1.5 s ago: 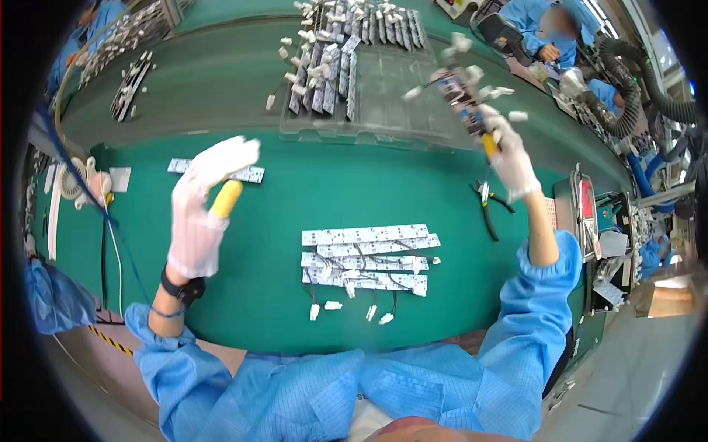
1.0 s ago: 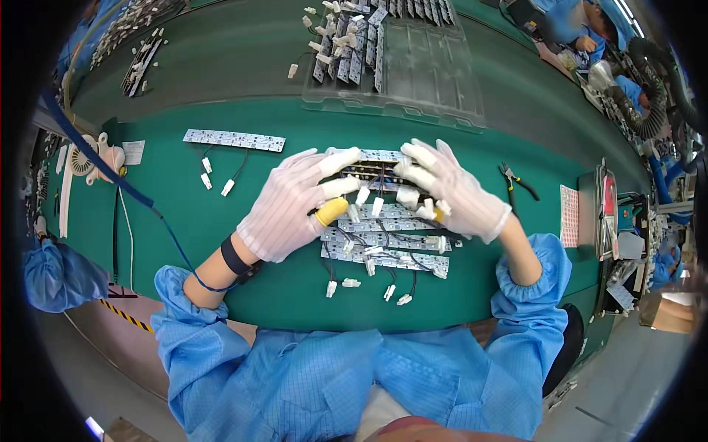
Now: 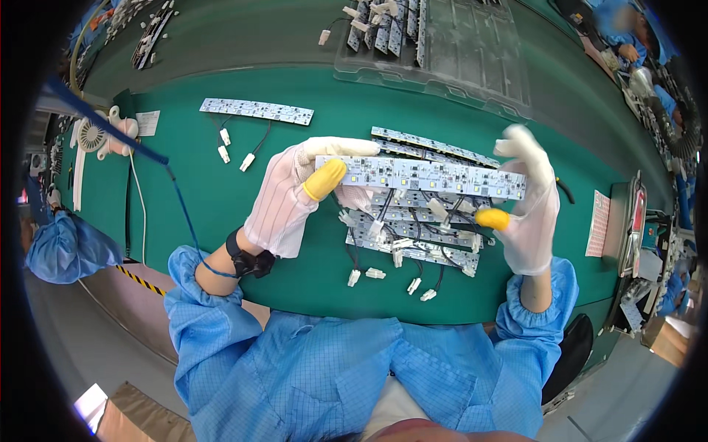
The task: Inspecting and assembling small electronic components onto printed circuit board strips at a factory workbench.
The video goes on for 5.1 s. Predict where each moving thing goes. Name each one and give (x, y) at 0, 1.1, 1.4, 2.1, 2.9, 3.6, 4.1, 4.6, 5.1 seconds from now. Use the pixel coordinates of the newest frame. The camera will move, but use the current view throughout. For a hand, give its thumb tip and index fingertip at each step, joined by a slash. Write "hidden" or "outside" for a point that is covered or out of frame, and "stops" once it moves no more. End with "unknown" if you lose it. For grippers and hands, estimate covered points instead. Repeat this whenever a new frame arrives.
left hand: (340, 163)/(358, 140) (342, 197)/(346, 145) (335, 191)/(338, 137) (320, 168)/(316, 120) (326, 182)/(328, 130) (329, 160)/(327, 115) (326, 145)/(325, 104) (319, 164)/(321, 112) (346, 168)/(351, 148)
right hand: (476, 205)/(509, 138) (541, 215)/(519, 164) (536, 208)/(516, 174) (536, 215)/(507, 177) (537, 208)/(506, 165) (519, 200)/(504, 161) (528, 211)/(503, 163) (522, 181)/(500, 158) (526, 191)/(497, 166)

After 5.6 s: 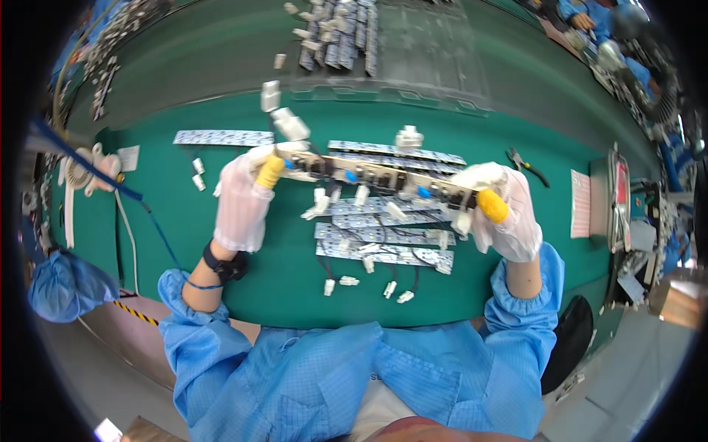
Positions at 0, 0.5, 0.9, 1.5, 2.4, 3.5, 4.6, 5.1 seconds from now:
white LED circuit board strip with wires: (378, 178) (364, 172) (370, 178) (224, 134) stops
white LED circuit board strip with wires: (396, 150) (396, 150) (396, 150) (396, 150) (382, 155) (397, 179) (383, 179) (377, 181)
left hand: (280, 162)/(285, 154) (256, 158)/(276, 156) (283, 172)/(314, 151) (193, 99)/(192, 82) (283, 144)/(315, 146) (322, 224)/(313, 164) (296, 201)/(292, 153) (281, 198)/(276, 152)
right hand: (475, 198)/(459, 190) (492, 177)/(458, 176) (467, 195)/(450, 160) (465, 155)/(455, 139) (448, 181)/(437, 149) (495, 174)/(474, 145) (493, 181)/(473, 155) (483, 185)/(467, 162)

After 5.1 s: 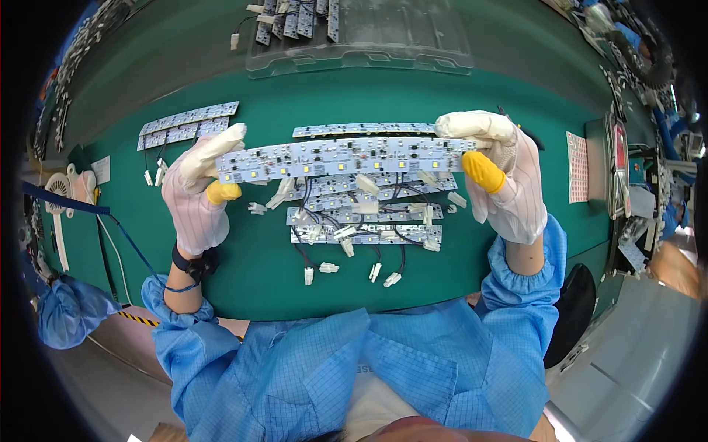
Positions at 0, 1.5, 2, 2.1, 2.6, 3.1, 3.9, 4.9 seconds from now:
white LED circuit board strip with wires: (345, 157) (405, 108) (404, 116) (404, 118) (399, 118) (368, 146) (354, 155) (340, 156)
left hand: (237, 191)/(233, 140) (226, 155)/(222, 106) (204, 139)/(201, 131) (208, 137)/(202, 130) (272, 177)/(272, 105) (277, 197)/(267, 140) (250, 195)/(250, 140) (235, 173)/(238, 128)
right hand: (467, 153)/(448, 126) (508, 132)/(483, 90) (504, 134)/(476, 94) (501, 136)/(472, 95) (492, 124)/(473, 101) (479, 127)/(455, 107) (487, 149)/(450, 126) (484, 168)/(437, 132)

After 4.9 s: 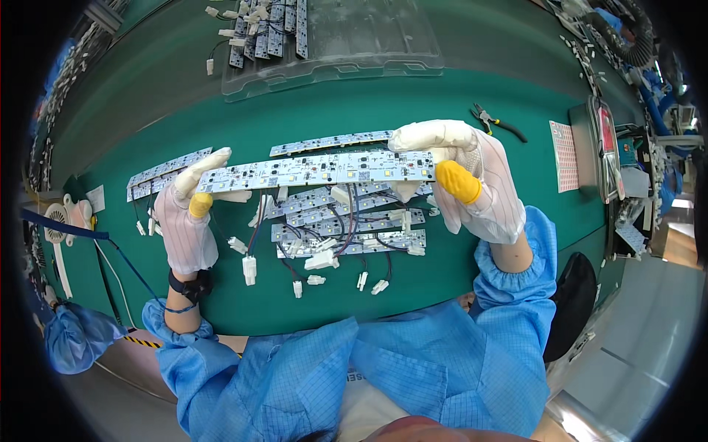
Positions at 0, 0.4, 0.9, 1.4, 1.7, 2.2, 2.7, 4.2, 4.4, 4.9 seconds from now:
white LED circuit board strip with wires: (315, 170) (315, 169) (322, 167) (324, 156) (320, 156) (328, 152) (314, 154) (184, 136) (173, 147) (166, 156)
left hand: (215, 196)/(218, 151) (208, 196)/(216, 151) (233, 219)/(222, 162) (233, 180)/(220, 137) (219, 208)/(224, 147) (222, 172)/(219, 132) (213, 201)/(234, 165) (114, 164)/(133, 143) (125, 158)/(127, 153) (243, 170)/(234, 139)
right hand: (447, 169)/(403, 138) (449, 176)/(404, 135) (445, 156)/(413, 121) (429, 177)/(406, 135) (432, 149)/(407, 122) (442, 171)/(413, 123) (436, 138)/(396, 115) (436, 156)/(405, 111) (441, 151)/(408, 105) (420, 135)/(403, 126)

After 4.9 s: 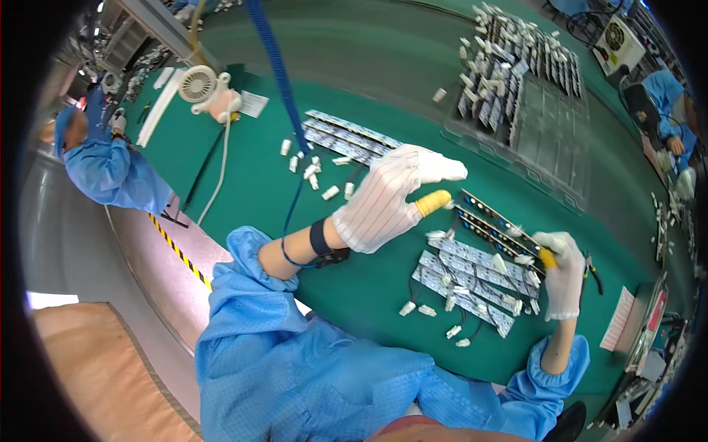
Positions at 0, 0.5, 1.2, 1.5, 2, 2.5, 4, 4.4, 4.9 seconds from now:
white LED circuit board strip with wires: (500, 221) (495, 238) (507, 240) (504, 241) (499, 238) (497, 242) (498, 228) (498, 230) (499, 234)
left hand: (447, 200)/(461, 176) (448, 210)/(463, 209) (440, 254)/(457, 204) (435, 253)/(447, 198) (440, 234)/(441, 186) (433, 219)/(438, 179) (435, 194)/(441, 171) (436, 201)/(436, 177) (441, 228)/(452, 185)
right hand: (547, 250)/(543, 238) (540, 269)/(574, 227) (577, 274)/(573, 235) (579, 277)/(571, 238) (574, 288)/(567, 242) (575, 295)/(560, 250) (579, 291)/(558, 246) (568, 274)/(552, 245) (571, 285)/(559, 244)

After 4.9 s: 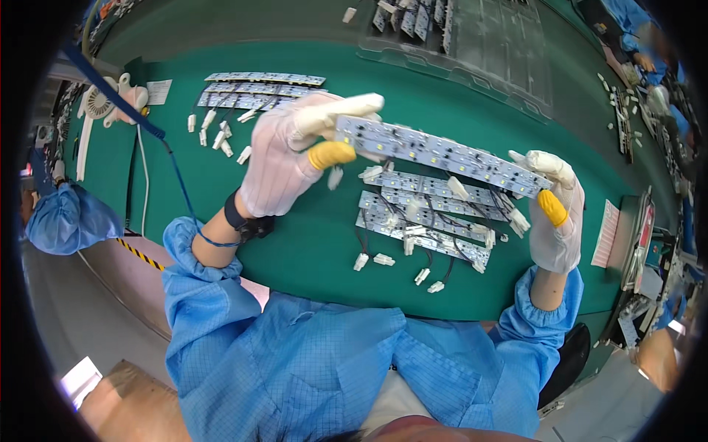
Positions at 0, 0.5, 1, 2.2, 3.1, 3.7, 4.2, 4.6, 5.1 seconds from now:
white LED circuit board strip with wires: (445, 154) (425, 148) (436, 153) (286, 67) stops
white LED circuit board strip with wires: hidden hidden hidden (442, 153) (449, 163) (450, 156) (449, 156) (446, 158) (458, 157)
left hand: (361, 161)/(370, 104) (328, 149)/(349, 99) (340, 116)/(349, 103) (244, 35)/(241, 12) (379, 151)/(397, 134) (372, 175)/(379, 122) (366, 163)/(371, 115) (346, 150)/(349, 103) (346, 120)/(345, 93)
right hand: (553, 208)/(528, 158) (532, 174)/(512, 144) (519, 199)/(515, 170) (499, 175)/(494, 162) (538, 201)/(553, 122) (555, 173)/(535, 149) (560, 188)/(538, 156) (551, 192)/(532, 162) (578, 212)/(521, 167)

